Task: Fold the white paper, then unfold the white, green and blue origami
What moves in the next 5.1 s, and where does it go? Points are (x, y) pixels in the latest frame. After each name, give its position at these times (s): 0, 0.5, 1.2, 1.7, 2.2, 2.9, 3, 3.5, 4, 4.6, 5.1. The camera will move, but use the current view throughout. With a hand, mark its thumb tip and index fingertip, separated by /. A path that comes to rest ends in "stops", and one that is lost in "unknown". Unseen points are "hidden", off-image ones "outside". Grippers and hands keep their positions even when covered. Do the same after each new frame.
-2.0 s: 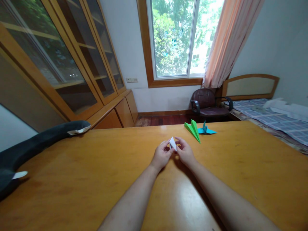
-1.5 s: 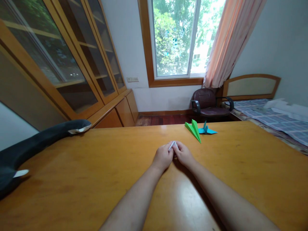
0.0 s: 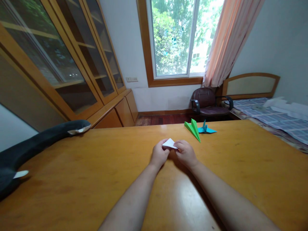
white origami paper: (170, 144) (169, 145) (172, 146) (171, 147) (172, 149) (172, 146) (172, 146) (171, 148) (171, 151) (168, 148) (167, 149)
left hand: (169, 149)/(169, 140) (169, 147)/(165, 136) (170, 146)/(169, 146) (163, 146)/(165, 145) (165, 152)/(168, 145) (166, 148)/(169, 148) (166, 147)/(169, 147) (166, 149)/(168, 148) (169, 149)/(174, 143) (161, 147)/(165, 138) (159, 145)/(161, 140)
right hand: (175, 149)/(172, 150) (172, 148)/(167, 145) (177, 145)/(173, 143) (179, 147)/(174, 145) (178, 145)/(176, 142) (178, 142)/(177, 140) (178, 143)/(177, 143) (177, 146)/(172, 146) (174, 147)/(169, 147) (177, 149)/(173, 149) (175, 150)/(177, 152)

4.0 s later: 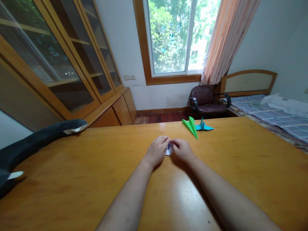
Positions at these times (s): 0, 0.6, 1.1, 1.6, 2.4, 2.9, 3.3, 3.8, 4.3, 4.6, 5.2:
white origami paper: (169, 148) (165, 146) (164, 146) (161, 143) (156, 141) (160, 141) (165, 153) (166, 151) (164, 148) (165, 149) (164, 145)
left hand: (167, 147)/(172, 140) (159, 144)/(162, 136) (157, 143)/(159, 138) (151, 141)/(149, 137) unknown
right hand: (172, 144)/(167, 144) (175, 147)/(171, 146) (172, 147)/(174, 150) (176, 149)/(168, 139) (171, 154)/(161, 151) (176, 142)/(170, 141) (175, 147)/(173, 147) (181, 141)/(180, 140) (183, 142)/(180, 137) (181, 142)/(178, 143) (171, 148)/(169, 141)

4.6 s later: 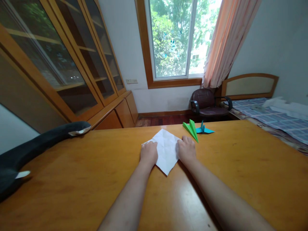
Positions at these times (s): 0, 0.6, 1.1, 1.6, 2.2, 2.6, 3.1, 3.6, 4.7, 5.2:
white origami paper: (166, 151) (165, 147) (131, 146) (127, 145) stops
green origami paper: (191, 130) (191, 130) (191, 128) (181, 129) (160, 137) (162, 138) (165, 137) (163, 141) (170, 140) (169, 140)
left hand: (155, 148)/(158, 147) (170, 152)/(167, 144) (142, 145)/(131, 142) (152, 140)/(149, 135) (169, 144)/(167, 146) (170, 147)/(166, 144) (174, 149)/(171, 145) (172, 147)/(170, 147) (168, 145)/(168, 144) (162, 141)/(159, 137)
right hand: (181, 145)/(179, 146) (171, 151)/(170, 143) (191, 140)/(194, 137) (186, 141)/(183, 138) (169, 148)/(170, 148) (173, 146)/(170, 143) (173, 149)/(170, 145) (174, 147)/(172, 143) (177, 139)/(177, 144) (178, 139)/(179, 141)

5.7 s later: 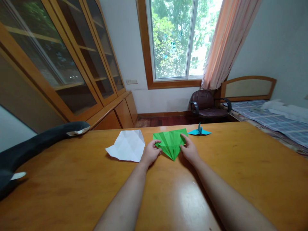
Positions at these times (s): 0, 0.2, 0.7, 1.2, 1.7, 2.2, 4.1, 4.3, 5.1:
green origami paper: (171, 142) (171, 143) (169, 143) (169, 144) (169, 146) (169, 143) (170, 152) (169, 148) (165, 135)
left hand: (162, 149)/(160, 142) (161, 149)/(159, 147) (158, 145)/(157, 146) (156, 150)/(158, 145) (158, 149)/(158, 149) (157, 144)/(157, 145) (157, 160)/(159, 160) (153, 159)/(156, 160) (148, 147)/(149, 144)
right hand: (180, 146)/(179, 137) (181, 146)/(181, 141) (181, 145)/(184, 143) (183, 149)/(179, 142) (180, 149)/(178, 147) (181, 143)/(179, 144) (182, 160)/(177, 156) unknown

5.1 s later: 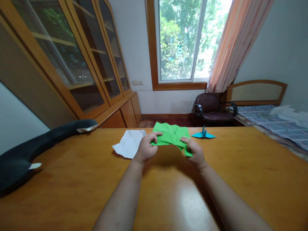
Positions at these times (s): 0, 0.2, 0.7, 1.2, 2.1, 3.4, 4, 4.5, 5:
green origami paper: (171, 136) (161, 131) (130, 148) (132, 146) (126, 147) stops
blue origami crane: (204, 134) (204, 134) (204, 134) (204, 134) hidden (170, 149) (173, 145) stops
left hand: (154, 147)/(155, 144) (142, 146)/(142, 144) (119, 149)/(123, 148) (141, 143)/(134, 140) (148, 136)/(147, 131) unknown
right hand: (184, 149)/(181, 149) (173, 151)/(172, 152) (144, 161)/(140, 158) (144, 162)/(139, 155) unknown

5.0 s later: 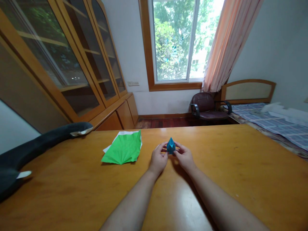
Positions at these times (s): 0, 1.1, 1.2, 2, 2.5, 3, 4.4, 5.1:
blue origami crane: (171, 147) (171, 149) (170, 154) (171, 156) (171, 150) (174, 153) stops
left hand: (168, 152)/(169, 144) (169, 148)/(170, 151) (171, 151)/(170, 150) (171, 155)/(172, 150) (169, 151)/(172, 148) (170, 147)/(171, 150) (175, 153)/(170, 148) (174, 152)/(173, 148)
right hand: (172, 151)/(171, 142) (170, 154)/(171, 149) (170, 156)/(170, 148) (171, 155)/(169, 149) (173, 150)/(172, 151) (172, 149)/(175, 150) (174, 150)/(175, 148) (172, 153)/(172, 148)

